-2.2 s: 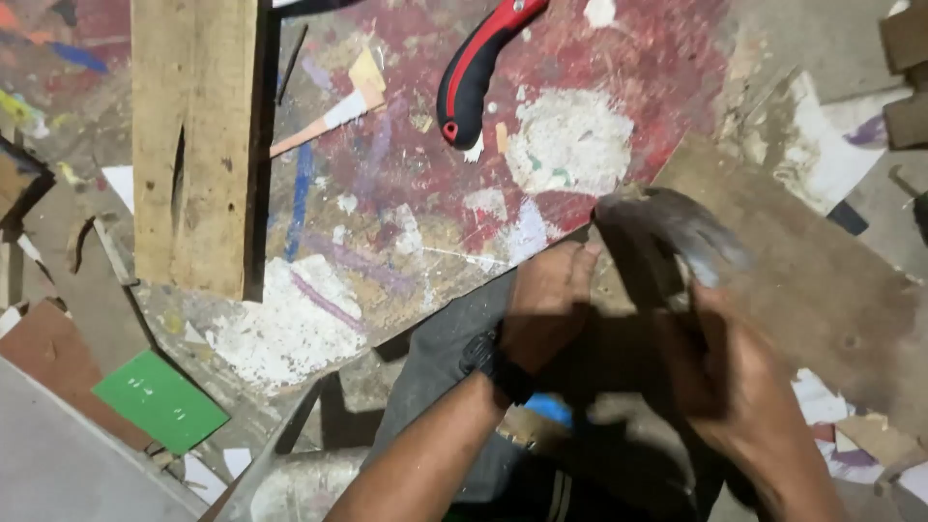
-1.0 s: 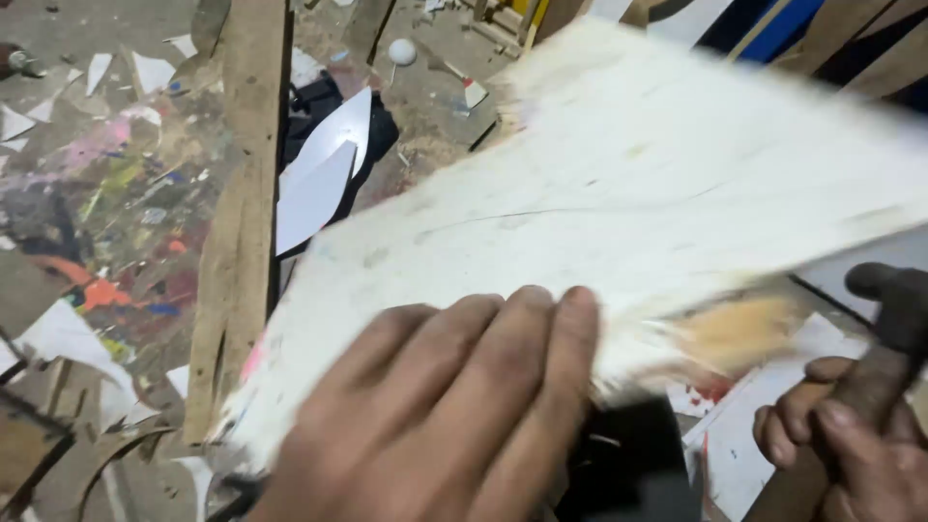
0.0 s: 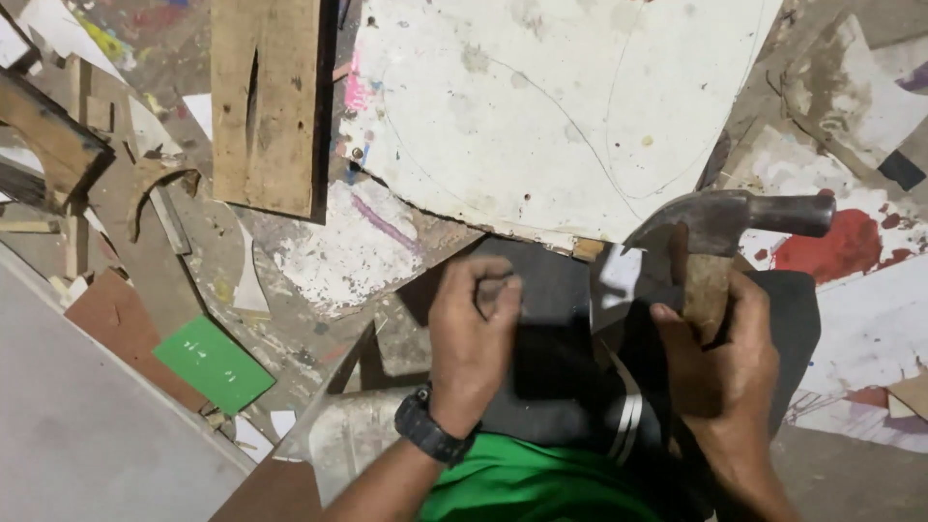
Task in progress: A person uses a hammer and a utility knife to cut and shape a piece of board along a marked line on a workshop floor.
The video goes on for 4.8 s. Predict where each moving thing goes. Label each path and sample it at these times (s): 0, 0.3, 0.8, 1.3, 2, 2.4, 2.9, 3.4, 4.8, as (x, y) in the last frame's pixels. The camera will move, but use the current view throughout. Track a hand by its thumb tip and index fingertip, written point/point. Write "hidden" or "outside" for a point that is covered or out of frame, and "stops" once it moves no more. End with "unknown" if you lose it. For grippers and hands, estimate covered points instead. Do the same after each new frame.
claw hammer with wooden handle: (708, 297) (681, 295) (651, 283) (636, 289) (622, 280) (623, 271) (627, 250) (642, 223) (671, 218)
white L-shaped plywood board: (566, 94) (570, 85) (576, 94) (581, 95) (578, 99) (582, 101) (578, 103) (576, 108) (585, 100)
left hand: (513, 282)/(507, 268) (527, 259)/(515, 243) (567, 249)/(553, 240) (571, 255)/(558, 236) (552, 245)/(542, 228) (548, 236)/(535, 225) (548, 241)/(526, 227) (545, 238)/(541, 245) (546, 238)/(536, 243)
right hand: (665, 315)/(718, 275) (644, 306)/(695, 252) (630, 298)/(675, 254) (634, 306)/(669, 256) (621, 305)/(658, 231) (659, 294)/(642, 225) (676, 283)/(627, 207) (685, 240)/(637, 191) (684, 226)/(661, 205)

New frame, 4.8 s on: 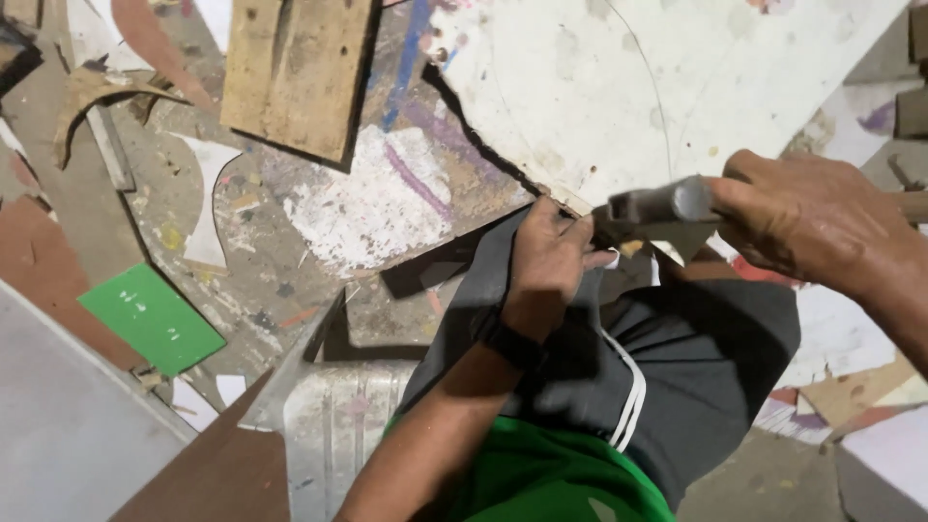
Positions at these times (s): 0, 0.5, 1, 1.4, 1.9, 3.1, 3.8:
claw hammer with wooden handle: (754, 207) (775, 311) (742, 341) (769, 399) (695, 312) outside outside
white L-shaped plywood board: (667, 73) (695, 55) (709, 57) (728, 52) (858, 35) (866, 50) outside
left hand: (596, 214)/(583, 219) (596, 213)/(549, 188) (583, 200)/(539, 191) (584, 207)/(581, 206) (694, 279)/(652, 203) outside outside/(849, 63)
right hand: (731, 219)/(713, 195) (731, 306)/(775, 253) (716, 317)/(728, 282) (747, 369)/(757, 366) (669, 347)/(683, 275) (894, 234)/(905, 183) outside

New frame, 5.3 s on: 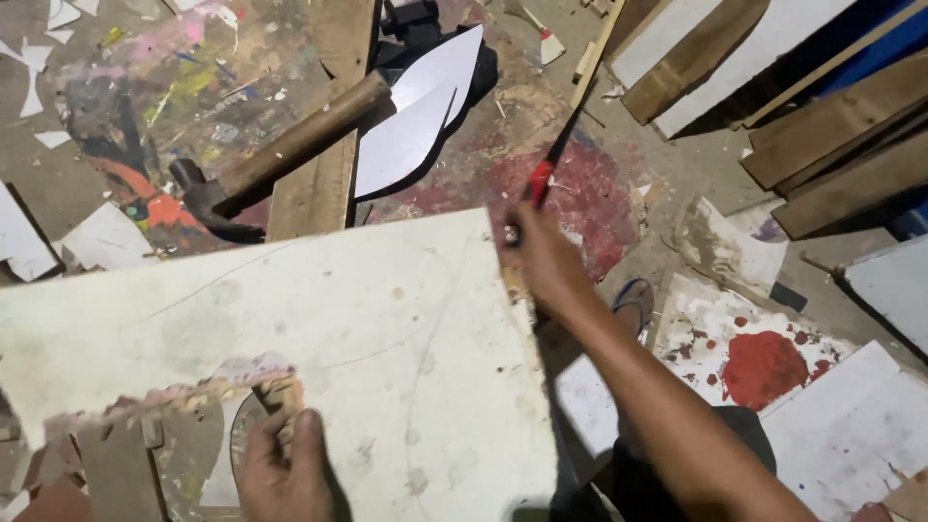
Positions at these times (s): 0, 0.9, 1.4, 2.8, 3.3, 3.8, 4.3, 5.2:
white L-shaped plywood board: (341, 341) (560, 214) (579, 209) (519, 219) stops
hand saw with red and black handle: (548, 162) (799, 339) (763, 352) (683, 309) (679, 311) (699, 311) (693, 309) (665, 246)
left hand: (306, 414)/(298, 413) (521, 242)/(502, 229) (677, 268)/(672, 266) (667, 150)/(634, 159) (663, 157)/(633, 181) (654, 151)/(631, 178) (655, 149)/(633, 175) (636, 159)/(643, 161)
right hand: (510, 225)/(497, 221) (808, 412)/(802, 401) (766, 421)/(759, 423) (707, 355)/(708, 320) (696, 346)/(697, 320) (720, 353)/(718, 329) (721, 354)/(724, 312) (678, 280)/(684, 238)

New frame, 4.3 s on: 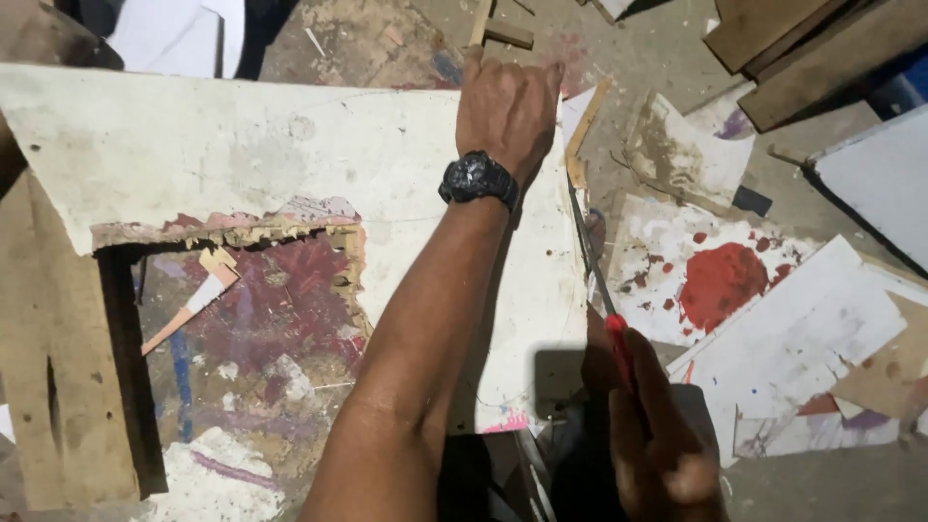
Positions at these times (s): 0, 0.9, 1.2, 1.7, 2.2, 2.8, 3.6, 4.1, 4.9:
hand saw with red and black handle: (609, 309) (580, 210) (604, 312) (617, 325) (590, 230) (592, 256) (620, 337) (609, 306) (625, 350)
left hand: (557, 68)/(535, 108) (535, 84)/(549, 84) (564, 68)/(534, 114) (562, 65)/(532, 122) (573, 66)/(542, 91) (553, 172)/(540, 111) stops
right hand: (631, 397)/(638, 334) (584, 280)/(590, 218) (622, 398)/(626, 336) (639, 408)/(634, 340) (589, 300)/(608, 229) (603, 336)/(607, 277) (639, 418)/(657, 361) (618, 383)/(620, 324) (639, 434)/(647, 378)

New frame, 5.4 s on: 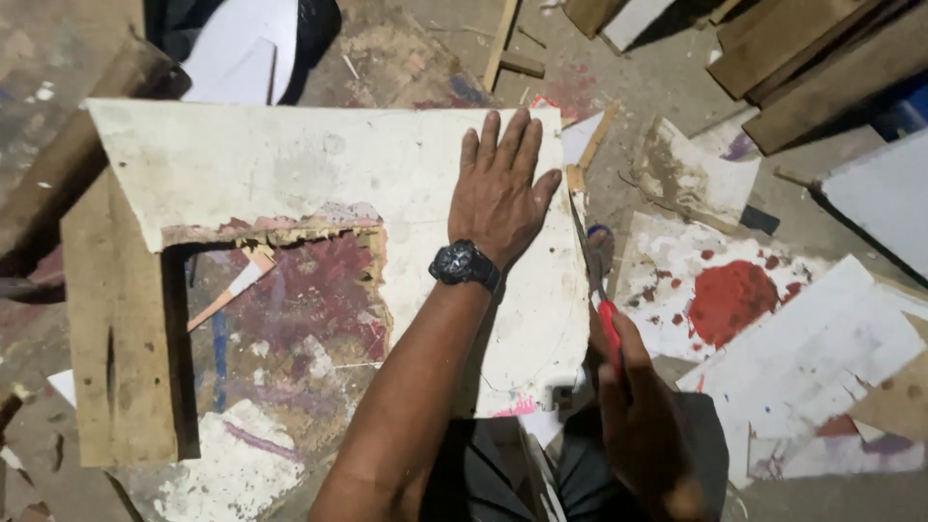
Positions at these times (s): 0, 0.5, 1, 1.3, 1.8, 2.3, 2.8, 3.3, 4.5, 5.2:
white L-shaped plywood board: (406, 203) (407, 204) (410, 202) (415, 195) (428, 187) (427, 185) (430, 184) (426, 183) (429, 183) (415, 175)
hand saw with red and black handle: (600, 296) (590, 260) (610, 308) (628, 307) (634, 285) (612, 235) (612, 245) (633, 303) (619, 282) (596, 214)
left hand: (557, 174)/(537, 120) (556, 175)/(537, 121) (568, 175)/(546, 116) (564, 134)/(548, 99) (591, 100)/(560, 103) (594, 97)/(558, 100) (594, 94)/(558, 90) (592, 96)/(560, 97) (594, 98)/(564, 99) (582, 75)/(547, 73)
right hand: (608, 370)/(616, 315) (593, 328)/(600, 271) (623, 382)/(620, 320) (637, 381)/(646, 323) (642, 364)/(648, 304) (618, 297)/(620, 244) (620, 307)/(617, 255) (645, 374)/(653, 319) (620, 342)/(629, 297) (600, 277)/(610, 223)

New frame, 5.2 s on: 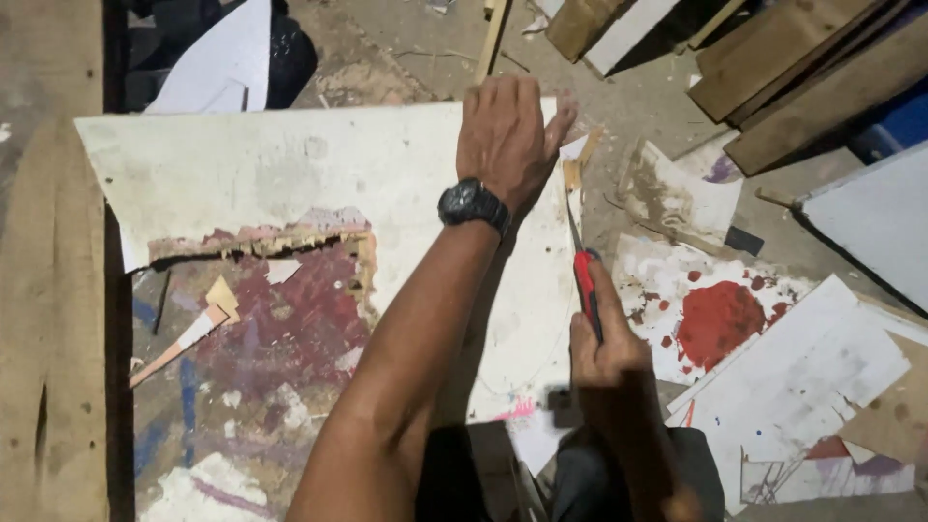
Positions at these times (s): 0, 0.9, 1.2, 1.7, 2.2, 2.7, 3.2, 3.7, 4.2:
hand saw with red and black handle: (580, 252) (589, 267) (602, 308) (583, 254) (602, 294) (576, 236) (594, 278) (580, 252) (602, 317)
left hand: (567, 106)/(532, 102) (548, 178)/(536, 128) (548, 178)/(536, 130) (550, 176)/(534, 127) (550, 175)/(536, 127) (554, 176)/(535, 124) (553, 175)/(542, 128) (546, 174)/(536, 125) (545, 174)/(534, 127)
right hand: (583, 318)/(594, 261) (603, 341)/(612, 278) (611, 376)/(618, 332) (590, 326)/(593, 285) (618, 377)/(625, 317) (586, 304)/(595, 249) (598, 346)/(610, 294) (590, 325)/(596, 267) (622, 384)/(602, 350)

